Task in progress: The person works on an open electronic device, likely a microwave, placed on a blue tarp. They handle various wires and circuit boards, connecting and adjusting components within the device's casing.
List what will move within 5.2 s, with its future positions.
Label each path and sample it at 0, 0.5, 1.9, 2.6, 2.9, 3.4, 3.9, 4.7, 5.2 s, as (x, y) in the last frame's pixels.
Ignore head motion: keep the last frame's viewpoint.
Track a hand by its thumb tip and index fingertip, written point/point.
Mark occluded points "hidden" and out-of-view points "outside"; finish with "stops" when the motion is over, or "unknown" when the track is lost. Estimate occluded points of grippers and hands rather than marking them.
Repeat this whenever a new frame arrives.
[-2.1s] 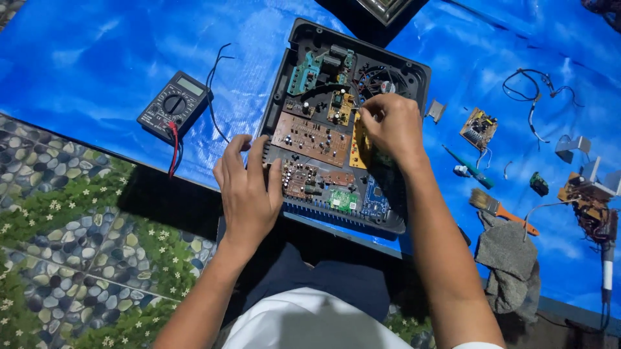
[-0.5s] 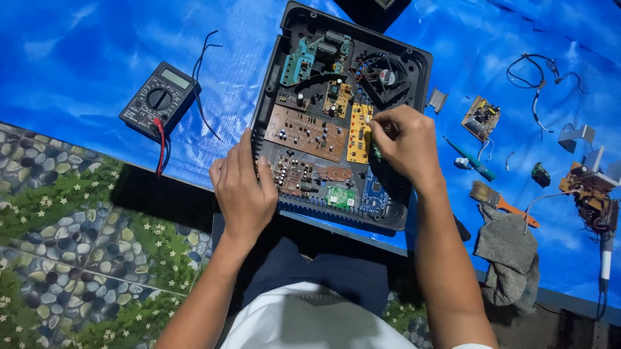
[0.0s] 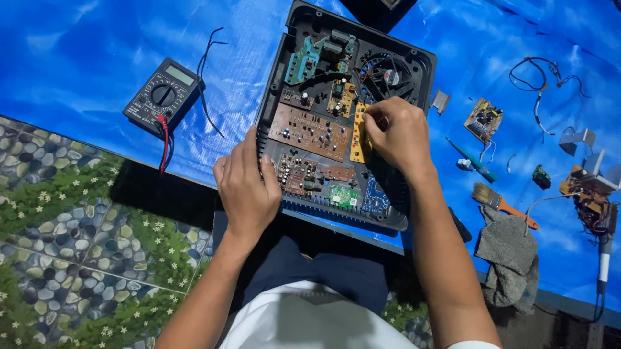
left hand: (265, 156)/(255, 128) (264, 157)/(255, 129) (264, 156)/(255, 128) (266, 157)/(255, 128) (288, 143)/(286, 113) (316, 115)/(334, 100) (312, 124)/(321, 116) (313, 128)/(322, 116) (314, 129)/(322, 117)
right hand: (370, 117)/(370, 115) (369, 112)/(369, 111) (356, 122)/(359, 118) (356, 124)/(357, 122) (355, 125)/(356, 122) stops

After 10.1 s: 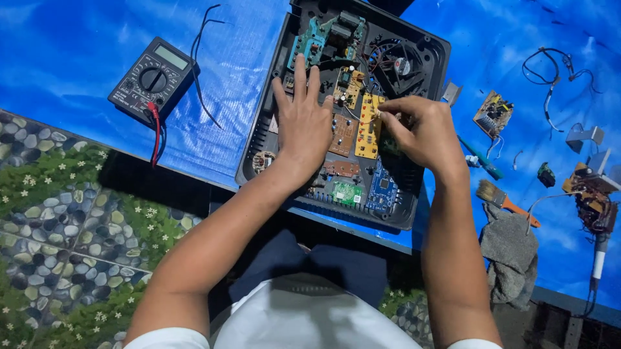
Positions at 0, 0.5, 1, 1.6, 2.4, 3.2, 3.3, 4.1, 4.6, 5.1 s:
short thin white wire: (357, 115) (355, 113) (352, 112) (352, 107) stops
right hand: (386, 119)/(385, 106) (374, 126)/(373, 118) (367, 123)/(370, 116) (362, 111)/(364, 104) (357, 108)/(357, 98) (357, 109)/(354, 94) (356, 110)/(354, 94) (354, 109)/(352, 94) (355, 110)/(352, 97) (360, 110)/(357, 95)

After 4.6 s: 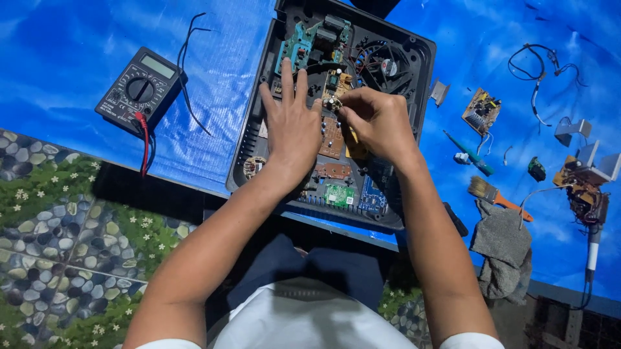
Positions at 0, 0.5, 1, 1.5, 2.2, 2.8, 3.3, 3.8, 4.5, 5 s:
short thin white wire: (337, 103) (340, 105) (342, 103) (339, 102) (358, 133) (377, 215) (365, 224) (365, 231) (345, 272) (326, 252)
left hand: (309, 121)/(311, 108) (311, 120)/(311, 107) (307, 117)/(316, 90) (303, 121)/(322, 109) (347, 137)/(353, 130) (369, 229)/(378, 214) (373, 252)/(368, 240) (364, 266)/(360, 265) (342, 268)/(333, 273) (320, 264)/(318, 271)
right hand: (344, 112)/(341, 99) (349, 111)/(345, 97) (350, 109)/(348, 96) (348, 112)/(341, 97) (362, 148)/(361, 134) (374, 228)/(380, 214) (373, 236)/(369, 227) (386, 241)/(379, 234) (351, 288)/(347, 281) (321, 281)/(320, 276)

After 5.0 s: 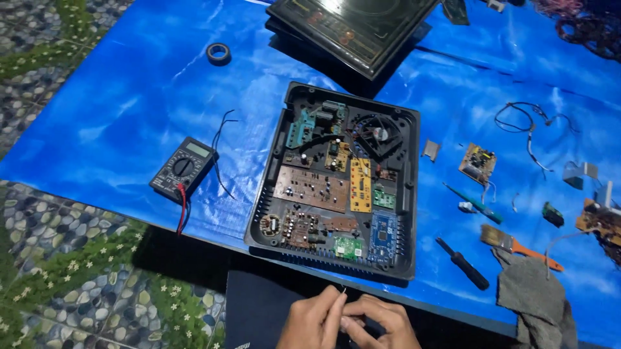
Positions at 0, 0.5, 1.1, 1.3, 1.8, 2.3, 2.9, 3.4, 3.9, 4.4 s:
short thin white wire: (343, 294) (331, 300) (321, 305) (334, 296) (334, 295) (351, 285) (352, 291) (349, 296) (349, 304) (347, 298)
left hand: (338, 304)/(337, 313) (326, 305)/(327, 316) (308, 295)/(312, 305) (328, 303)/(325, 315) (329, 303)/(329, 313) (338, 310)/(338, 313) (339, 333)/(340, 330) (334, 335)/(347, 317) (338, 334)/(338, 327) (333, 332)/(336, 324)
right hand: (343, 325)/(341, 321) (341, 325)/(345, 329) (344, 323)/(342, 305) (334, 328)/(334, 310) (334, 330)/(328, 318) (351, 309)/(348, 303) (358, 301)/(364, 287) (345, 312)/(346, 294) (351, 299)/(347, 286) (344, 216)/(346, 192)

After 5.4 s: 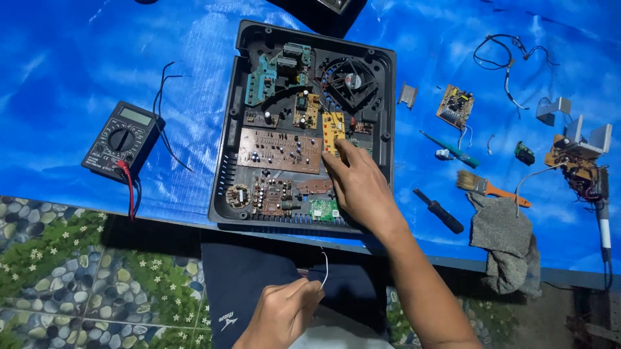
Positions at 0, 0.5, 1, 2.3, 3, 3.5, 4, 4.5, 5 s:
short thin white wire: (326, 268) (325, 269) (325, 270) (333, 276) (372, 152) (358, 135) (357, 147) (353, 158) (351, 161)
left hand: (317, 297)/(317, 292) (317, 297)/(317, 296) (317, 298)/(317, 296) (295, 282)/(300, 278) (333, 272)/(334, 267) (370, 245)/(357, 208) (367, 246)/(351, 211) stops
right hand: (334, 174)/(328, 153) (332, 170)/(328, 153) (332, 169)/(329, 151) (346, 278)/(347, 276) (386, 163)/(385, 155) (373, 143)/(372, 137) (372, 154)/(370, 147) (367, 164)/(365, 156) (363, 166)/(362, 159)

